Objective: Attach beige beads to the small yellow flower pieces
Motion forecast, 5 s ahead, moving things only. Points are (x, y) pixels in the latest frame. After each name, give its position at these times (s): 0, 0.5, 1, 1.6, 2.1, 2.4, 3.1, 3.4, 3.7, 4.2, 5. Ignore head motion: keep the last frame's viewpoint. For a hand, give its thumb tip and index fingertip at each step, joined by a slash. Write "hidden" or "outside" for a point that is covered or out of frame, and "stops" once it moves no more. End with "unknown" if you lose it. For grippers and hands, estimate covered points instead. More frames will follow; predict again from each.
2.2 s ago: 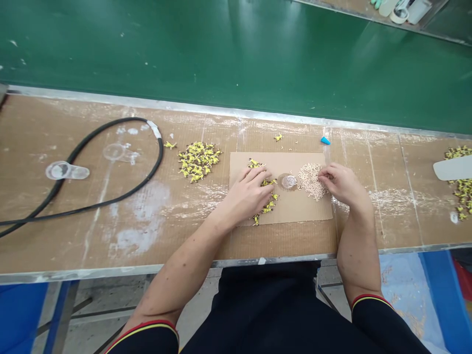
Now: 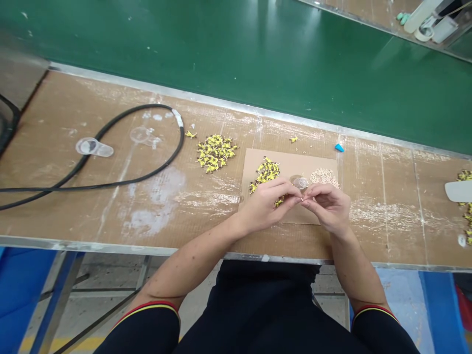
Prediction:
small yellow and black flower piece: hidden hidden hidden (297, 199) (284, 178) (275, 169) (279, 172) (287, 180) (298, 195) (298, 191) (295, 192)
tiny beige bead: (302, 199) (299, 196) (294, 195) (299, 202) (306, 188) (305, 184) (305, 186) (311, 185) (312, 200) (316, 197) (316, 197)
left hand: (298, 198)/(301, 203) (299, 197)/(297, 203) (291, 197)/(291, 201) (303, 198)/(293, 207) (290, 178)/(288, 184) (282, 173)/(272, 173) (286, 176)/(279, 172) (295, 186)/(284, 181) (306, 199)/(294, 194) (306, 196)/(293, 194) (304, 200)/(292, 194)
right hand: (300, 203)/(305, 199) (301, 200)/(296, 201) (295, 200)/(292, 201) (299, 201)/(296, 202) (308, 189)/(305, 191) (308, 185)/(303, 186) (308, 186)/(303, 187) (312, 185)/(310, 187) (314, 198)/(312, 201) (317, 196)/(314, 198) (317, 195)/(315, 198)

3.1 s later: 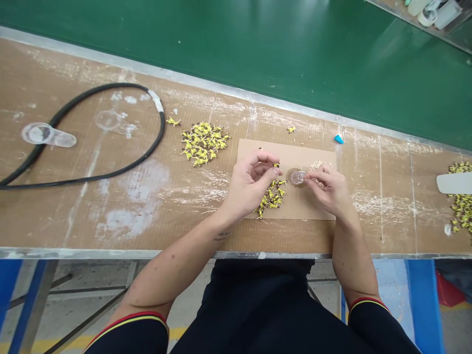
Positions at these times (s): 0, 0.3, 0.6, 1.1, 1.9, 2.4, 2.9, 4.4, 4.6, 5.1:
small yellow and black flower piece: (277, 165) (285, 174) (298, 191) (298, 186) (294, 187) (297, 191) stops
tiny beige bead: (303, 180) (310, 180) (312, 196) (316, 193) (316, 192) (303, 194) (303, 194) (300, 192) stops
left hand: (284, 170)/(276, 165) (295, 180)/(282, 176) (307, 195)/(293, 189) (306, 192)/(292, 189) (304, 196)/(291, 190) (311, 196)/(295, 193) (313, 199)/(298, 196) (301, 195)/(299, 197) (296, 195)/(299, 198) (294, 195)/(298, 200)
right hand: (306, 180)/(301, 181) (311, 179)/(309, 181) (314, 193)/(312, 196) (317, 191)/(314, 194) (317, 191)/(315, 193) (306, 193)/(304, 196) (306, 194)/(304, 197) (300, 192)/(299, 198) stops

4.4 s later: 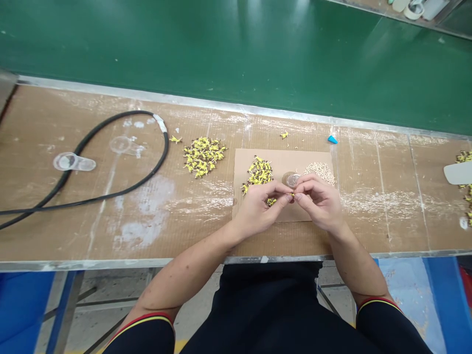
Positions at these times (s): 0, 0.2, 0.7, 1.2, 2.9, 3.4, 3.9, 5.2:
white glue bottle with blue nozzle: (459, 174) (459, 174) (459, 174) hidden outside (444, 198) (341, 218) (335, 216)
small yellow and black flower piece: (292, 195) (292, 196) (291, 195) (214, 146) hidden hidden hidden hidden
left hand: (295, 197)/(294, 199) (291, 197)/(294, 200) (289, 198)/(293, 202) (215, 149)/(217, 147) (236, 170)/(242, 175) (232, 163)/(239, 169) (233, 164)/(241, 171) (229, 161)/(237, 170)
right hand: (294, 194)/(294, 200) (294, 195)/(294, 200) (293, 197)/(293, 200) (316, 183)/(316, 172) outside (408, 201)/(438, 189) (329, 220)/(340, 197) (326, 218)/(336, 196)

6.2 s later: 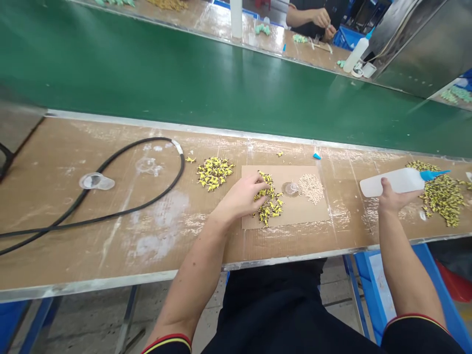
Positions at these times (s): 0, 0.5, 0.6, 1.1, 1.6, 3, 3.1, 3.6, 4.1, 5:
white glue bottle with blue nozzle: (369, 187) (391, 176) stops
tiny beige bead: hidden hidden hidden hidden hidden hidden hidden hidden (315, 186) (296, 190)
left hand: (266, 195)/(269, 192) (263, 193)/(264, 197) (263, 193)/(263, 198) (260, 189)/(261, 194) (258, 187)/(259, 192) (258, 186)/(257, 190) (258, 186)/(257, 190) (258, 186)/(257, 190) (257, 186)/(257, 190) (280, 188)/(283, 194)

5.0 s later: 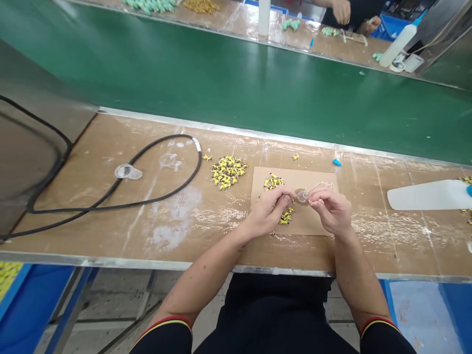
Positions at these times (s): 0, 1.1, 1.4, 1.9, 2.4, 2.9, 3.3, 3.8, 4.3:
small yellow and black flower piece: (292, 198) hidden hidden (285, 191) (272, 183) (270, 187) (275, 180) (279, 187) (291, 199)
tiny beige bead: (309, 201) (298, 216) (299, 216) (314, 202) (312, 199) (311, 198) (311, 198) (313, 198) (314, 204)
left hand: (291, 196)/(294, 202) (300, 214)/(295, 219) (302, 212)/(295, 218) (286, 195)/(284, 193) (281, 189)/(271, 187) (270, 192)/(263, 187) (281, 186)/(272, 182) (287, 190)/(275, 187) (298, 203)/(287, 200)
right hand: (308, 202)/(307, 205) (297, 217)/(295, 218) (298, 216)/(296, 216) (315, 204)/(311, 206) (315, 198)/(312, 202) (314, 197)/(312, 202) (314, 197)/(312, 203) (315, 198)/(314, 203) (314, 203)/(314, 208)

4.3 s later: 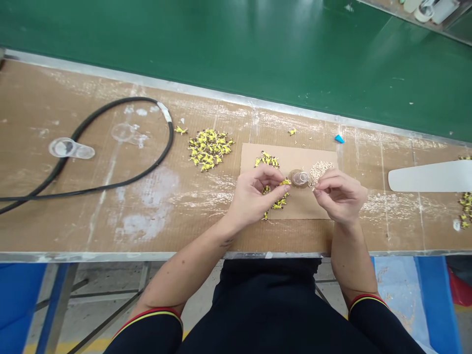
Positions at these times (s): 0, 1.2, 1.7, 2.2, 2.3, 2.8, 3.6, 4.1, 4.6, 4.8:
small yellow and black flower piece: (286, 183) (295, 191) (295, 191) (295, 191) (295, 192) (293, 193) (196, 135) hidden hidden hidden
tiny beige bead: (313, 189) (299, 192) (297, 191) (296, 191) (297, 192) (296, 194) hidden hidden hidden hidden
left hand: (295, 189)/(282, 185) (296, 192)/(294, 192) (296, 193)/(296, 193) (294, 192)/(297, 196) (292, 192)/(296, 197) (288, 196)/(288, 179) (193, 141)/(197, 135) (253, 183)/(263, 182) (254, 178)/(259, 184) (253, 178)/(260, 183)
right hand: (313, 188)/(313, 194) (300, 192)/(301, 197) (298, 192)/(299, 197) (296, 193)/(299, 197) (295, 193)/(299, 197) (293, 194)/(296, 198) (341, 165)/(340, 167) (323, 176)/(321, 176) (325, 175)/(321, 178) (315, 178)/(312, 174)

